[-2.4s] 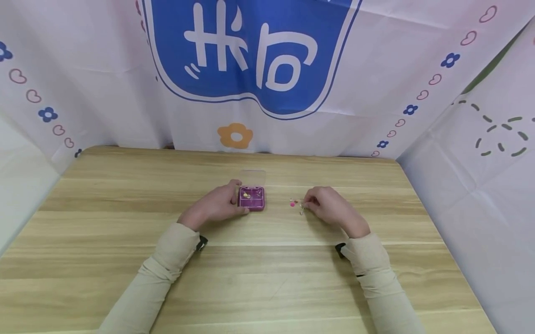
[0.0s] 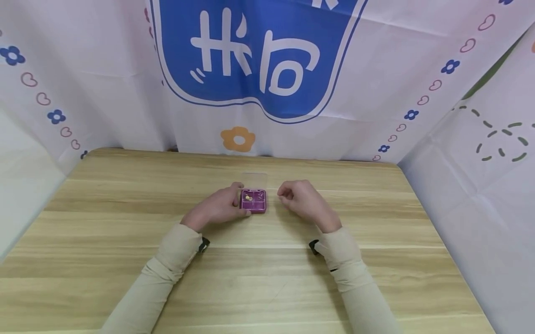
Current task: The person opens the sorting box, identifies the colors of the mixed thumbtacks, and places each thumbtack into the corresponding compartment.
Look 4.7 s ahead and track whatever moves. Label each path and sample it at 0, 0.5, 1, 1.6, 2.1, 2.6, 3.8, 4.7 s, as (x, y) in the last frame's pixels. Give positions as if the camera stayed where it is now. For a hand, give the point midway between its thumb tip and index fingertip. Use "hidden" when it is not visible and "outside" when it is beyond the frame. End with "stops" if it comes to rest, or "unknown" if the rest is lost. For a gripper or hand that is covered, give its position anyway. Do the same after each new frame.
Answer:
dark metallic thumbtack: (278, 196) (263, 194) stops
right hand: (273, 198) (257, 197) (253, 195) (253, 195) (254, 195) (265, 197) (297, 213) (298, 205)

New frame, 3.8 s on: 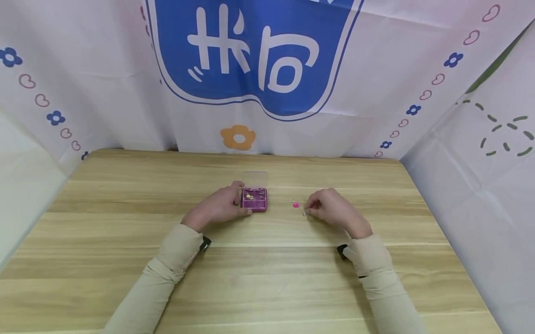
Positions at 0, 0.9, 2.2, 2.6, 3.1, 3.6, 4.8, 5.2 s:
bronze metallic thumbtack: (305, 209) (304, 200) (283, 194) (272, 195) (261, 194) stops
right hand: (298, 211) (299, 203) (277, 195) (266, 196) (255, 197) stops

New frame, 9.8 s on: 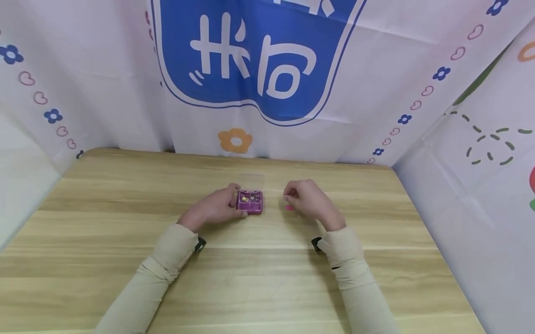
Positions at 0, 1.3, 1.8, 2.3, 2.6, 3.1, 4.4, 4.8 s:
silver thumbtack: (283, 197) (245, 202) (243, 206) stops
right hand: (277, 198) (240, 202) (242, 202) (259, 201) (275, 201) (292, 206) stops

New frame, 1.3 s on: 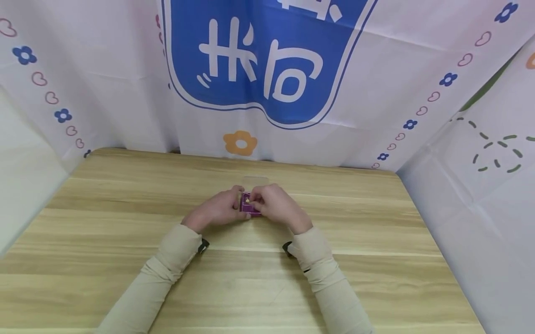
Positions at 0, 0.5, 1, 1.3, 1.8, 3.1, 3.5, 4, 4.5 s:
silver thumbtack: hidden hidden hidden hidden hidden (304, 211) (305, 210) (302, 205) (292, 204)
right hand: (245, 204) (246, 204) (263, 203) (279, 203) (296, 208) (298, 213) (300, 209) (296, 206) (287, 205)

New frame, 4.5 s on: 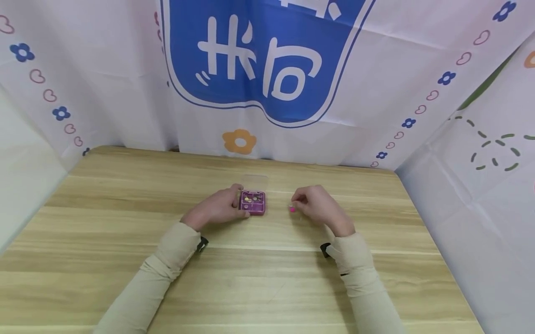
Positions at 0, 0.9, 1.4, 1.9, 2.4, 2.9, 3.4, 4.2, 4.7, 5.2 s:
silver thumbtack: (291, 202) (268, 201) (259, 201) (249, 203) stops
right hand: (285, 203) (263, 202) (252, 203) (242, 205) (242, 206) (242, 206) (245, 205) (287, 203) (291, 214) (293, 215)

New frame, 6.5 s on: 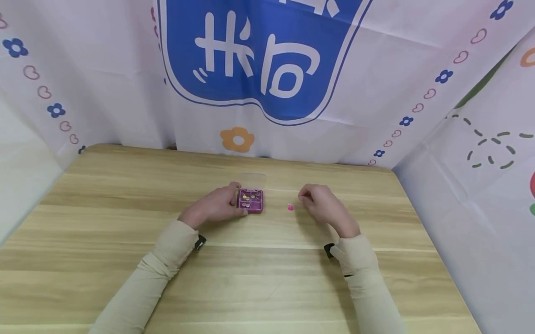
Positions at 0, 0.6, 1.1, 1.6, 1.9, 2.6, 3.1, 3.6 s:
silver thumbtack: (299, 198) (277, 197) (259, 198) (246, 201) stops
right hand: (292, 198) (272, 197) (253, 201) (239, 204) (239, 204) (254, 200) (278, 193) (280, 200)

